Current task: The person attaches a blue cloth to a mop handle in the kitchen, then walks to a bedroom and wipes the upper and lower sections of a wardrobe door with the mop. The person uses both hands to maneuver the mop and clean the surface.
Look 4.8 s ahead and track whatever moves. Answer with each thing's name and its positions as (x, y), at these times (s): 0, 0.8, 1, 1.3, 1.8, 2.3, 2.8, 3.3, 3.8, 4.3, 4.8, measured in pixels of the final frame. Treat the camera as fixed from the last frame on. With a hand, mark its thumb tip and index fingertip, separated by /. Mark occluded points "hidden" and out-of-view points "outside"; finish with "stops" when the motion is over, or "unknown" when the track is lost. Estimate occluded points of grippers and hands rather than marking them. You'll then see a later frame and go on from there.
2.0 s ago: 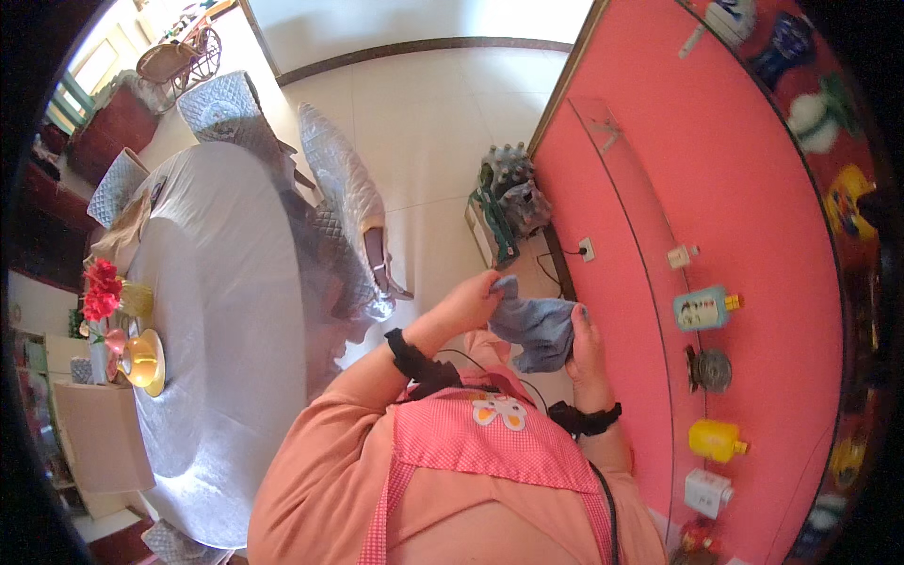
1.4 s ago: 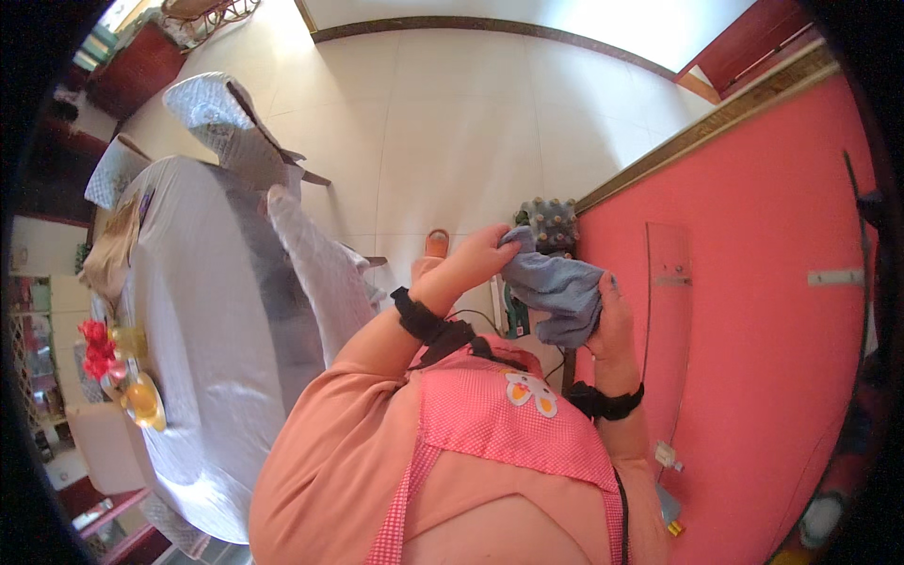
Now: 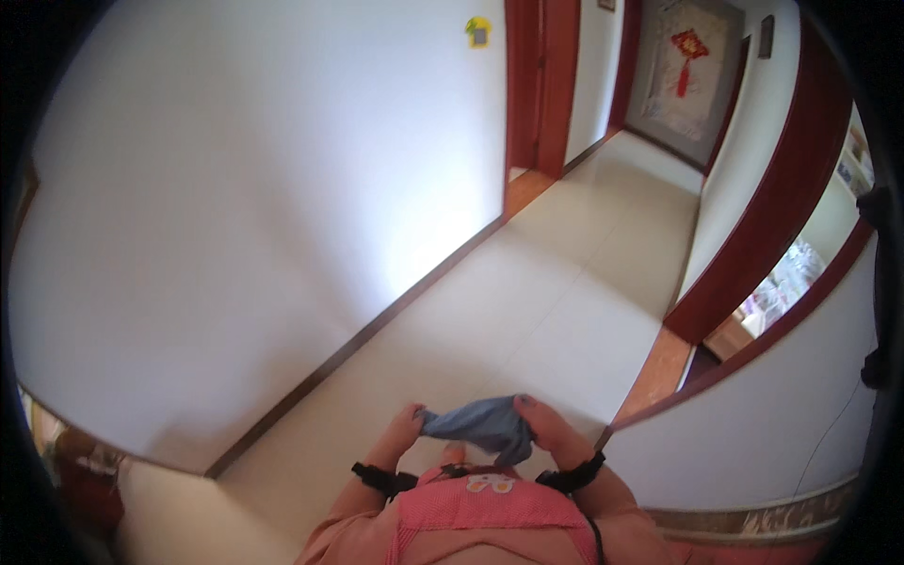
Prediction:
blue cloth: (483, 425) (584, 210) (576, 189) (587, 164) (583, 132) (557, 103) (508, 86) (447, 90) (413, 95) (390, 98) (367, 102)
left hand: (420, 415)/(420, 406) (567, 228)/(572, 210) (570, 197)/(574, 187) (578, 163)/(581, 167) (582, 128)/(582, 128) (554, 97)/(551, 96) (499, 87)/(497, 96) (441, 90)/(443, 91) (408, 93)/(410, 98) (388, 99)/(390, 104) (368, 106)/(356, 107)
right hand: (516, 395)/(501, 400) (585, 198)/(578, 207) (581, 168)/(576, 176) (601, 156)/(599, 160) (583, 136)/(578, 138) (562, 102)/(559, 106) (508, 82)/(503, 85) (447, 88)/(442, 90) (412, 91)/(409, 95) (390, 94)/(388, 97) (368, 97)/(365, 101)

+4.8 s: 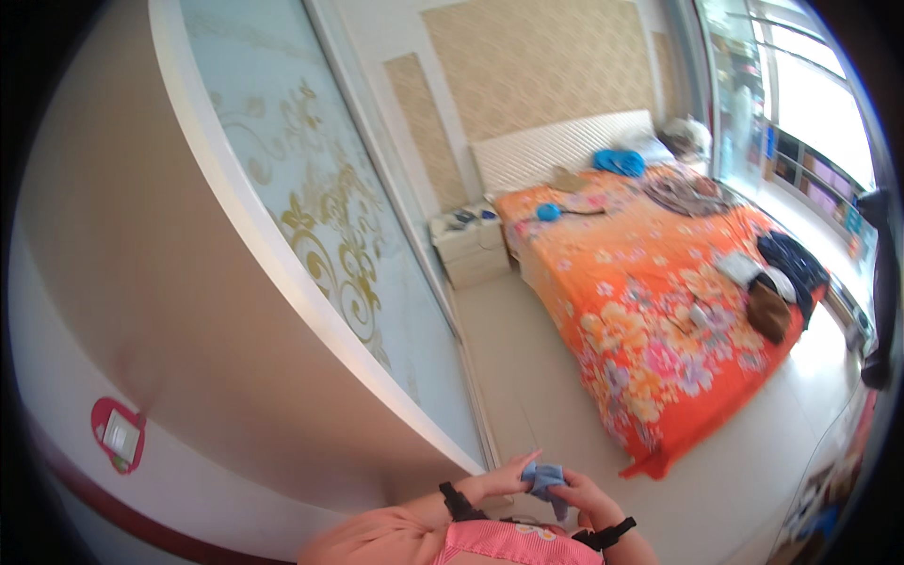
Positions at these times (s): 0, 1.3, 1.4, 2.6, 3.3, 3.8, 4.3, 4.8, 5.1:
blue cloth: (545, 483) (523, 561) outside outside outside outside outside (179, 501) (191, 467)
left hand: (535, 484)/(543, 448) (497, 563)/(487, 554) outside/(483, 560) outside outside unknown
right hand: (549, 489)/(543, 476) (523, 548)/(519, 542) (517, 552)/(514, 546) outside outside outside outside (178, 501)/(181, 504) (191, 462)/(195, 464)

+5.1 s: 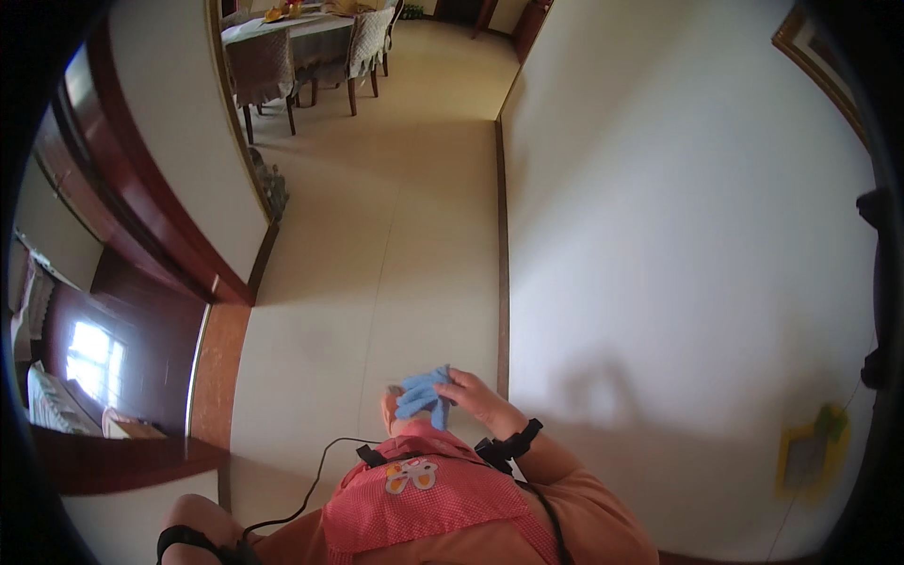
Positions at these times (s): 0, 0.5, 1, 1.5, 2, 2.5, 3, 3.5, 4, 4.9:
blue cloth: (422, 395) (388, 201) (386, 122) (382, 65) (366, 54) (325, 44) (261, 46) (218, 53) (193, 59) (168, 59)
right hand: (435, 385)/(432, 386) (406, 192)/(401, 197) (395, 113)/(392, 118) (388, 60)/(379, 64) (371, 49)/(368, 54) (327, 41)/(323, 47) (266, 42)/(262, 48) (223, 50)/(220, 55) (194, 57)/(190, 61) (170, 56)/(169, 59)

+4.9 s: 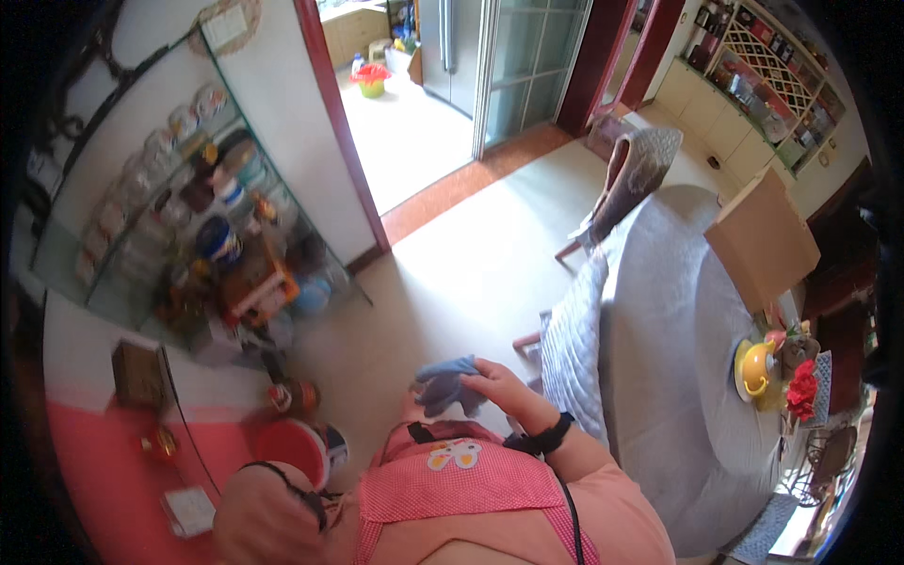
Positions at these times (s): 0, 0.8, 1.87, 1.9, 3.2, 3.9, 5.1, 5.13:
blue cloth: (446, 384) (480, 133) (390, 36) (385, 36) (303, 31) (312, 8) outside outside
left hand: outside (414, 2)/outside (376, 33)/(379, 30) (372, 34)/(373, 31) (301, 27)/(302, 30) (308, 7)/(311, 8) outside outside
right hand: (464, 382)/(450, 378) (490, 132)/(482, 134) (396, 33)/(392, 38) (390, 33)/(386, 39) (307, 31)/(306, 33) (337, 16)/(337, 17) (350, 13)/(351, 13) (352, 12)/(353, 12)

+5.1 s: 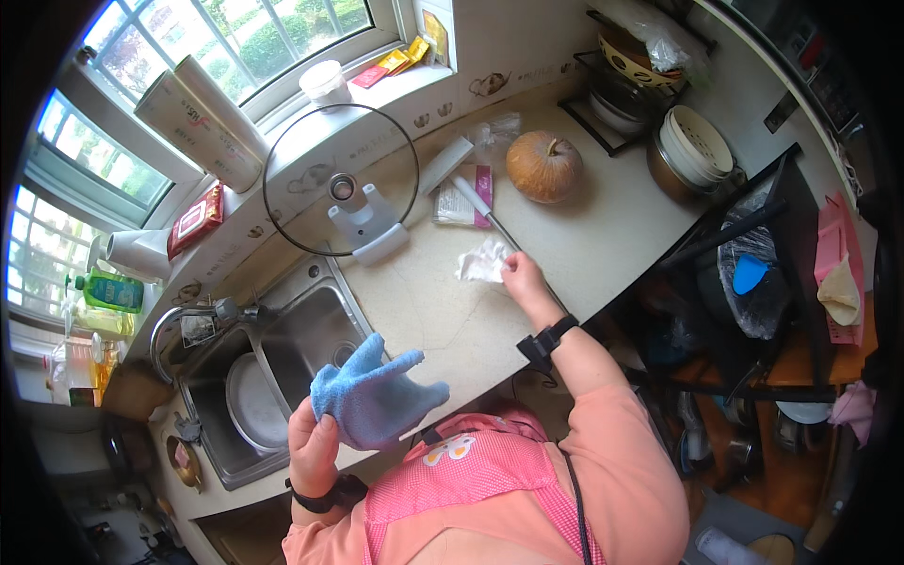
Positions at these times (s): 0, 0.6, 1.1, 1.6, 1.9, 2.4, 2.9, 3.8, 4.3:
blue cloth: (376, 395) (424, 370) (419, 377) (513, 316) (494, 306) (488, 304) (486, 313) (476, 328) (441, 396)
metal-handled mop with flat white head: (538, 275) (522, 259) (543, 253) (631, 310) (644, 340) (640, 357) (633, 339) (608, 324) (424, 253)
crumpled white tissue: (483, 261) (570, 211) stops
left hand: (325, 420)/(334, 389) (391, 390)/(401, 365) (397, 399)/(413, 374) (469, 275)/(485, 260) (439, 292)/(424, 275) (478, 363)/(481, 355) (463, 369)/(467, 363) (429, 359)/(432, 328) (420, 347)/(411, 267)
right hand: (504, 268)/(509, 262) (522, 272)/(532, 259) (534, 258)/(542, 251) (621, 313)/(626, 308) (639, 352)/(645, 344) (644, 368)/(649, 350) (646, 352)/(646, 330) (572, 323)/(580, 323) (415, 349)/(411, 346)

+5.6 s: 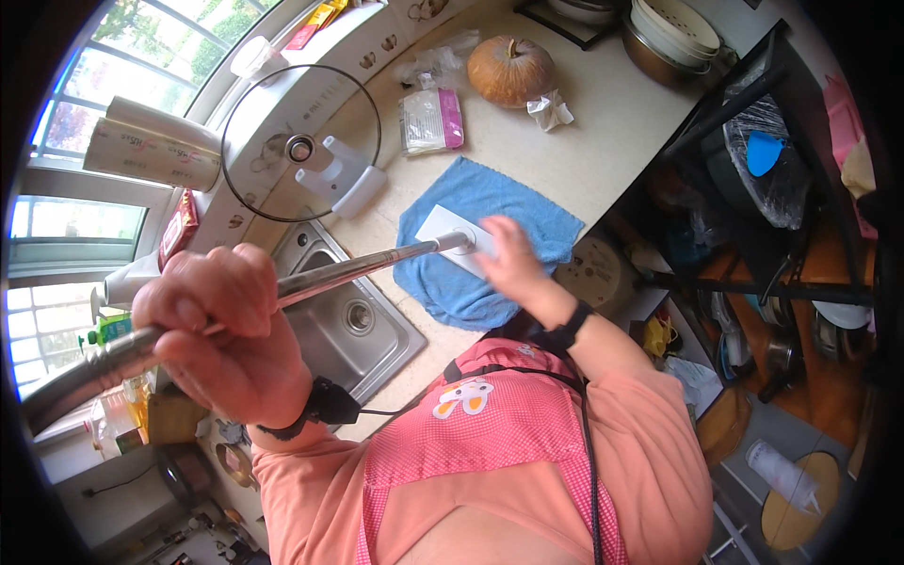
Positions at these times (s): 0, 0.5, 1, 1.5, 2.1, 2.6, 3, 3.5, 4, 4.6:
metal-handled mop with flat white head: (308, 282) (321, 263) (348, 273) (377, 275) (368, 293) (362, 289) (369, 296) (369, 315) (336, 334) (335, 300)
left hand: (155, 367)/(194, 311) (146, 373)/(190, 327) (176, 376)/(229, 331) (158, 463)/(210, 387) (163, 442)/(211, 368) (127, 427)/(198, 350) (149, 486)/(210, 403) unknown
right hand: (477, 258)/(482, 222) (506, 323)/(502, 304) (467, 271)/(473, 238) (396, 255)/(423, 254) (453, 261)/(462, 245) (441, 254)/(460, 251) stops

